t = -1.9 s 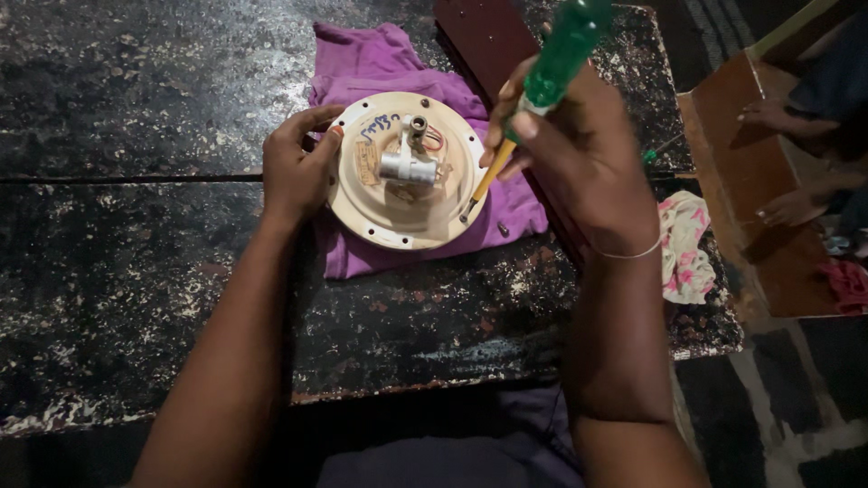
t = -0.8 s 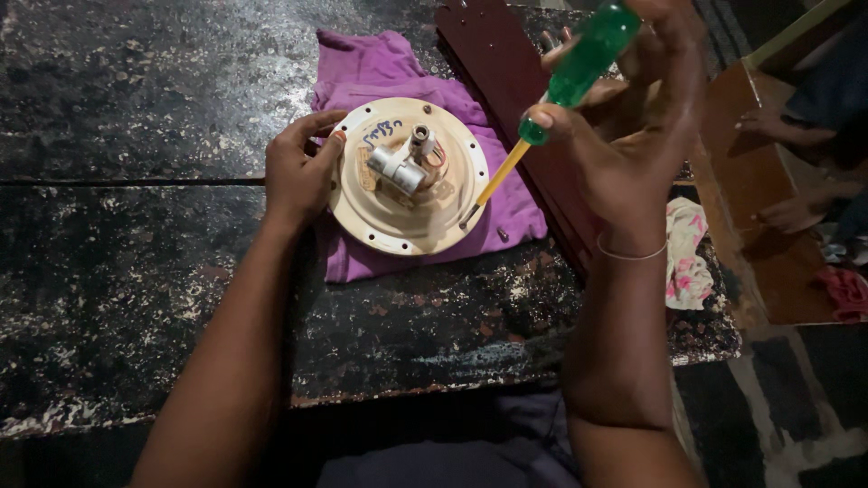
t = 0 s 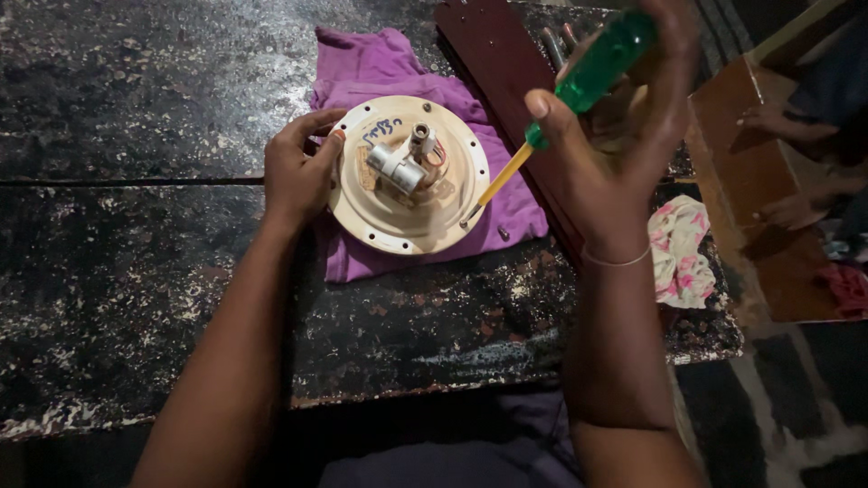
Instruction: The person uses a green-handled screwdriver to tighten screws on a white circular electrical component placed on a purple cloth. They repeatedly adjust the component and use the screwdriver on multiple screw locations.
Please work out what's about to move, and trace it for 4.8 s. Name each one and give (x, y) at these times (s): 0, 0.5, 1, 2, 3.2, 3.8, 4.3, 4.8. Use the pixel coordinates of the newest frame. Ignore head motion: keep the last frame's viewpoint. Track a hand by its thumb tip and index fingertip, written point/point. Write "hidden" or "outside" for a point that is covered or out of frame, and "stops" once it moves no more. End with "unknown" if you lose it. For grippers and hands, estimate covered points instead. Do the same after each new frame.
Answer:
green-handled screwdriver: (551, 122) (547, 115) (540, 115) (531, 122) (547, 117) (534, 119) (550, 121) (660, 107)
right hand: (529, 99)/(636, 20) (559, 83)/(639, 0) (562, 85)/outside (535, 93)/(609, 26) (554, 84)/(652, 43) (533, 85)/(602, 15) (550, 80)/(633, 25) (741, 74)/(769, 73)

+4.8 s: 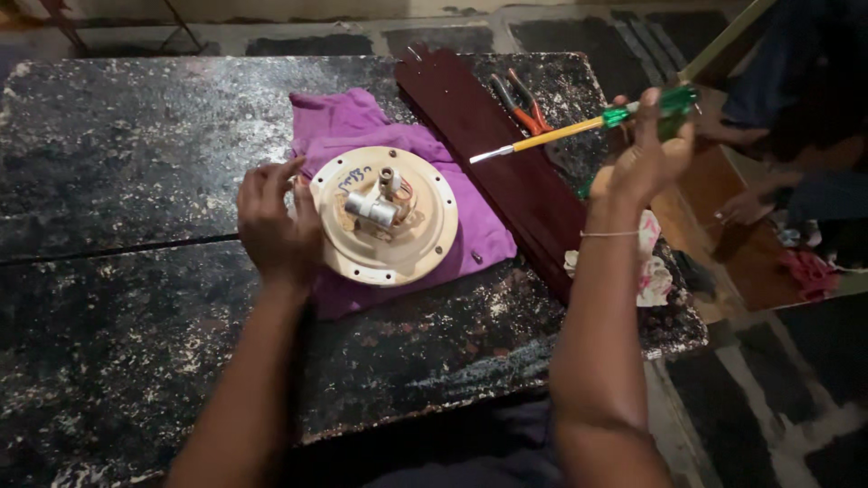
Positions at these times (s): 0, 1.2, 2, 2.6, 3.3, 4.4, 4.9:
green-handled screwdriver: (594, 123) (542, 124) (536, 116) (531, 122) (533, 119) (543, 118) (573, 129)
white circular fan motor: (384, 216) (392, 210) (392, 210) (388, 212) (388, 210) (405, 186) (399, 187)
small dark screw: (476, 256) hidden hidden (366, 259) (368, 262) (400, 247) (400, 250)
left hand: (299, 184)/(300, 169) (497, 285)/(489, 280) (430, 276)/(432, 257) (357, 281)/(363, 255) (364, 283)/(366, 265) (398, 257)/(358, 219) (401, 263)/(385, 247)
right hand: (653, 89)/(679, 85) (531, 104)/(603, 57) (525, 114)/(592, 61) (521, 113)/(587, 70) (526, 118)/(593, 71) (527, 117)/(554, 79) (588, 116)/(633, 52)

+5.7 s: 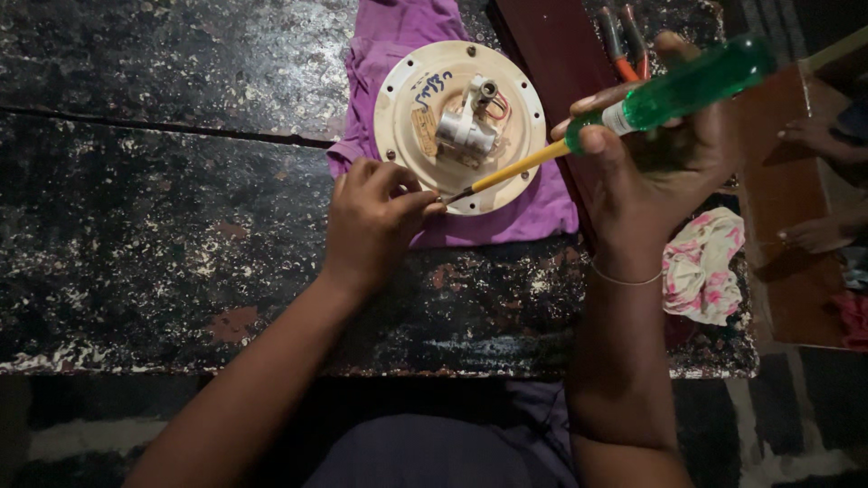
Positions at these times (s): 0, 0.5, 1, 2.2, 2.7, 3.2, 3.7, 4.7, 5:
green-handled screwdriver: (604, 125) (596, 115) (590, 113) (597, 119) (595, 121) (591, 121) (570, 115) (536, 116) (522, 126)
right hand: (585, 118)/(661, 46) (580, 97)/(658, 33) (568, 99)/(647, 42) (578, 105)/(663, 42) (568, 114)/(651, 58) (566, 119)/(724, 56) (574, 121)/(739, 34) (524, 131)/(575, 56) (510, 126)/(535, 81)

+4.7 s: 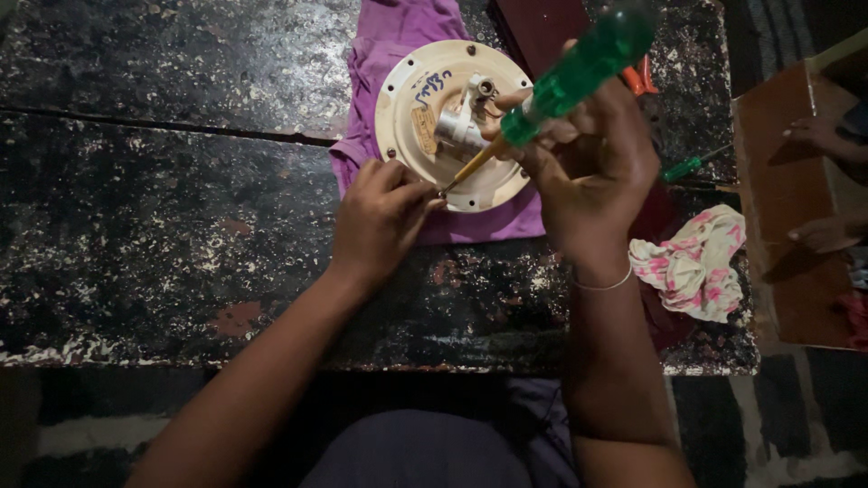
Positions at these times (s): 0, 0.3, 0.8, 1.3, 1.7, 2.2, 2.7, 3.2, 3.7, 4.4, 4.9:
green-handled screwdriver: (534, 114) (521, 123) (529, 97) (522, 104) (541, 101) (542, 100) (589, 80) (556, 93) (544, 99) (511, 139) (538, 111)
left hand: (434, 206)/(431, 191) (439, 209)/(429, 193) (438, 205)/(429, 192) (439, 206)/(431, 192) (438, 204)/(434, 190) (439, 204)/(439, 186) (445, 201)/(436, 188) (451, 215)/(429, 175) (445, 215)/(431, 186) stops
right hand: (522, 128)/(571, 54) (509, 124)/(533, 79) (508, 115)/(543, 77) (492, 129)/(527, 77) (512, 111)/(538, 96) (509, 109)/(549, 48) (542, 94)/(599, 37) (518, 109)/(562, 58) (508, 109)/(547, 70) (491, 137)/(516, 117) (499, 118)/(524, 84)

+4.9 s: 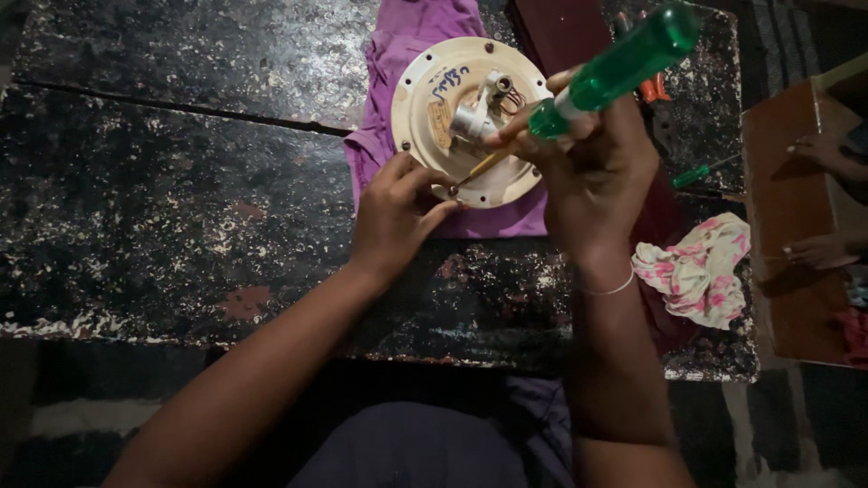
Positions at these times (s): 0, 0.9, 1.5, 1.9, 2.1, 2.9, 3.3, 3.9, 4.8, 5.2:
green-handled screwdriver: (562, 110) (537, 110) (554, 107) (510, 133) (530, 112) (644, 80) (594, 97) (568, 107) (569, 118) (568, 118)
left hand: (454, 209)/(443, 184) (453, 207)/(447, 182) (451, 200)/(449, 181) (453, 201)/(446, 182) (448, 199)/(447, 185) (457, 198)/(445, 183) (445, 200)/(450, 182) (410, 149)/(408, 138) (400, 137)/(411, 105) (406, 127)/(398, 109)
right hand: (522, 115)/(550, 82) (503, 121)/(519, 86) (520, 121)/(542, 87) (486, 147)/(504, 118) (504, 123)/(516, 87) (594, 95)/(620, 81) (570, 91)/(577, 81) (543, 101)/(556, 86) (544, 133)/(561, 104) (544, 137)/(562, 110)

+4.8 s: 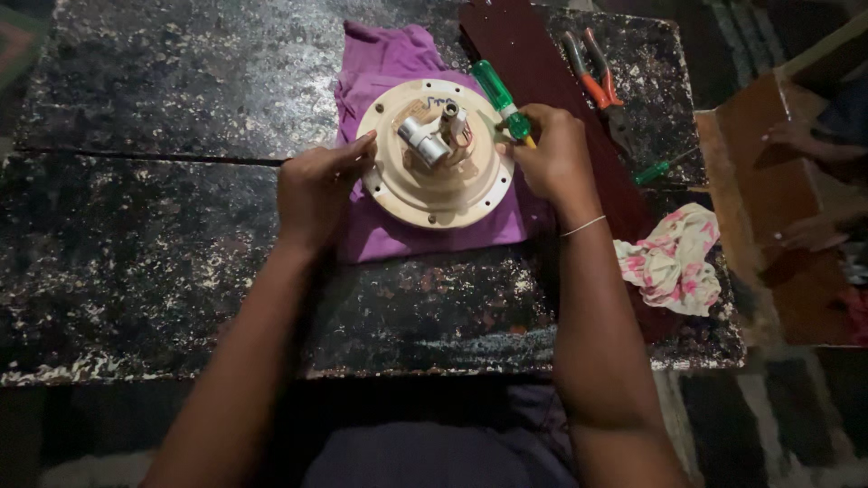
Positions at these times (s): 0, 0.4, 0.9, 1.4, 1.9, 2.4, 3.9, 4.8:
green-handled screwdriver: (521, 130) (521, 131) (517, 133) (515, 133) (517, 146) (547, 123) (609, 90) (637, 92)
left hand: (367, 163)/(373, 134) (371, 154)/(361, 139) (368, 153)/(367, 127) (366, 144)/(358, 128) (405, 171)/(398, 164) (478, 211)/(496, 190) (494, 216)/(479, 199) (495, 211)/(482, 206)
right hand: (500, 146)/(512, 119) (501, 150)/(515, 124) (503, 151)/(511, 125) (506, 149)/(514, 124) (517, 171)/(513, 149) (537, 137)/(542, 126) (581, 82)/(577, 74) (596, 96)/(635, 48)

